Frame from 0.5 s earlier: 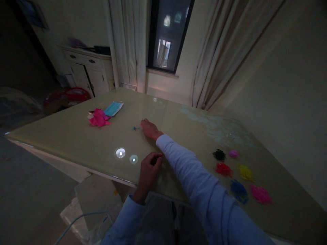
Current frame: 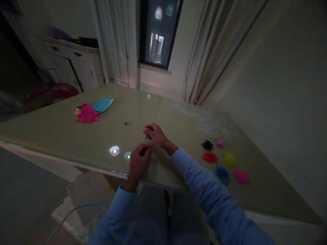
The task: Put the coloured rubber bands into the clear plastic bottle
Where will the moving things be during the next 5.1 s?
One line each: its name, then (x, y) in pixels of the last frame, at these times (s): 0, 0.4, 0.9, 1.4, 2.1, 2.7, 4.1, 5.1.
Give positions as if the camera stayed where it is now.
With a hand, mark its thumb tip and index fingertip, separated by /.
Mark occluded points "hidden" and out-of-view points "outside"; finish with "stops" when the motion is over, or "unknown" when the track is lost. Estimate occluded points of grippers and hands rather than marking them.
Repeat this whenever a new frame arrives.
blue rubber band: hidden (176, 153) (206, 164) (228, 171) hidden hidden hidden hidden
black rubber band: (129, 123) (129, 123) (129, 123) (129, 123) (129, 123) (129, 123) (129, 123) (135, 128)
left hand: (151, 148)/(152, 147) (150, 148)/(150, 147) (151, 149)/(148, 147) (152, 151)/(148, 149) (153, 152)/(148, 150) (156, 152)/(153, 151) (126, 125)/(126, 124) (127, 123)/(127, 125)
right hand: (144, 129)/(144, 129) (179, 152)/(176, 150) (210, 163)/(203, 161) (229, 172)/(229, 169) (229, 174)/(227, 168) (194, 172)/(189, 166) (182, 164)/(182, 162) (182, 163)/(182, 162)

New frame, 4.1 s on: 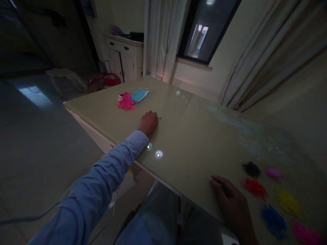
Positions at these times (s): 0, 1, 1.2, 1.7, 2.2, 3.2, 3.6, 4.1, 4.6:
black rubber band: (159, 118) (165, 125) (167, 126) (227, 179) (264, 180) hidden hidden hidden hidden
left hand: (156, 119)/(156, 118) (158, 117)/(157, 119) (165, 128)/(164, 131) (234, 184)/(223, 187) (266, 179)/(256, 183) (242, 164)/(237, 165) (186, 152)/(186, 153) (178, 154)/(181, 154) (178, 154)/(181, 154)
right hand: (213, 182)/(212, 179) (213, 181)/(211, 178) (213, 182)/(211, 178) (215, 184)/(209, 179) (209, 185)/(205, 184) (212, 187)/(205, 180) (210, 181)/(204, 177) (165, 122)/(163, 119) (161, 117)/(161, 119)

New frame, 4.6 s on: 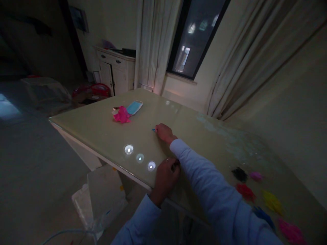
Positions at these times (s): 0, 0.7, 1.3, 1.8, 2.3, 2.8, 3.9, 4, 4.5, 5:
blue rubber band: (154, 129) (192, 143) (276, 201) (292, 219) (283, 228) (278, 228) hidden hidden hidden hidden
blue rubber band: hidden (155, 129) (155, 129) (155, 129) (155, 129) (155, 129) hidden hidden (160, 129) (196, 156)
left hand: (176, 166)/(179, 166) (173, 163)/(175, 161) (179, 163)/(173, 159) (182, 167)/(173, 162) (188, 177)/(182, 172) (184, 173)/(177, 168) (155, 130)/(153, 131) (154, 128)/(153, 129) (158, 130)/(157, 131) (197, 157)/(195, 161)
right hand: (157, 130)/(156, 132) (190, 144)/(188, 147) (275, 205)/(265, 202) (288, 218)/(279, 218) (281, 230)/(274, 229) (278, 230)/(270, 225) (212, 196)/(208, 195) stops

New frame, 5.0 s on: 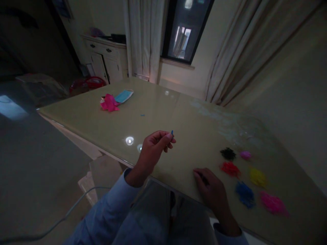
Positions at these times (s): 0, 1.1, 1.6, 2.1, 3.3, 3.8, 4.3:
blue rubber band: (172, 133) (259, 190) hidden hidden hidden hidden hidden
left hand: (172, 134)/(173, 139) (255, 191)/(252, 196) (243, 185)/(236, 188) (241, 180)/(240, 183) (172, 162)/(172, 162) stops

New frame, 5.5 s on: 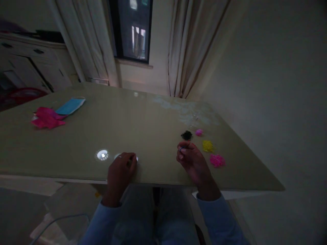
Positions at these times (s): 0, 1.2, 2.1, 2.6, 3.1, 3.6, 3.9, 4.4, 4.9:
blue rubber band: (180, 148) (203, 158) hidden hidden hidden hidden hidden hidden hidden
left hand: (134, 157)/(135, 157) (135, 156)/(132, 156) (135, 157)/(135, 157) (136, 157)/(137, 158) (150, 151)/(152, 152) (154, 149)/(153, 149) (183, 125)/(178, 117) (198, 121)/(188, 110) (196, 119)/(195, 115)
right hand: (181, 151)/(181, 145) (204, 159)/(200, 155) (171, 164)/(167, 164) (173, 164)/(169, 163) (178, 160)/(176, 160) (190, 152)/(187, 152) (177, 170)/(174, 169) stops

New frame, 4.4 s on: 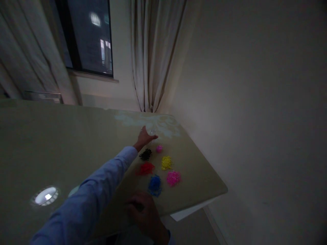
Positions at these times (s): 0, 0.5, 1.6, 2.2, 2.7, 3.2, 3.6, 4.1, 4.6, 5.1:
small clear plastic bottle: (152, 132) (152, 132) (84, 179) (108, 179) (91, 179) (95, 174) (95, 174) (99, 173) stops
left hand: (157, 136)/(148, 127) (155, 136)/(153, 131) (102, 179)/(101, 168) (108, 187)/(108, 176) (102, 181)/(97, 178) (104, 179)/(100, 180) (104, 178)/(100, 171) (106, 179)/(102, 176) (106, 179)/(101, 180) (106, 178)/(101, 180)
right hand: (125, 207)/(123, 205) (124, 209)/(120, 209) (130, 201)/(128, 199) (122, 206)/(119, 194) (141, 159)/(139, 155) (143, 154)/(142, 149) (148, 156)/(145, 154) (148, 153)/(146, 154) stops

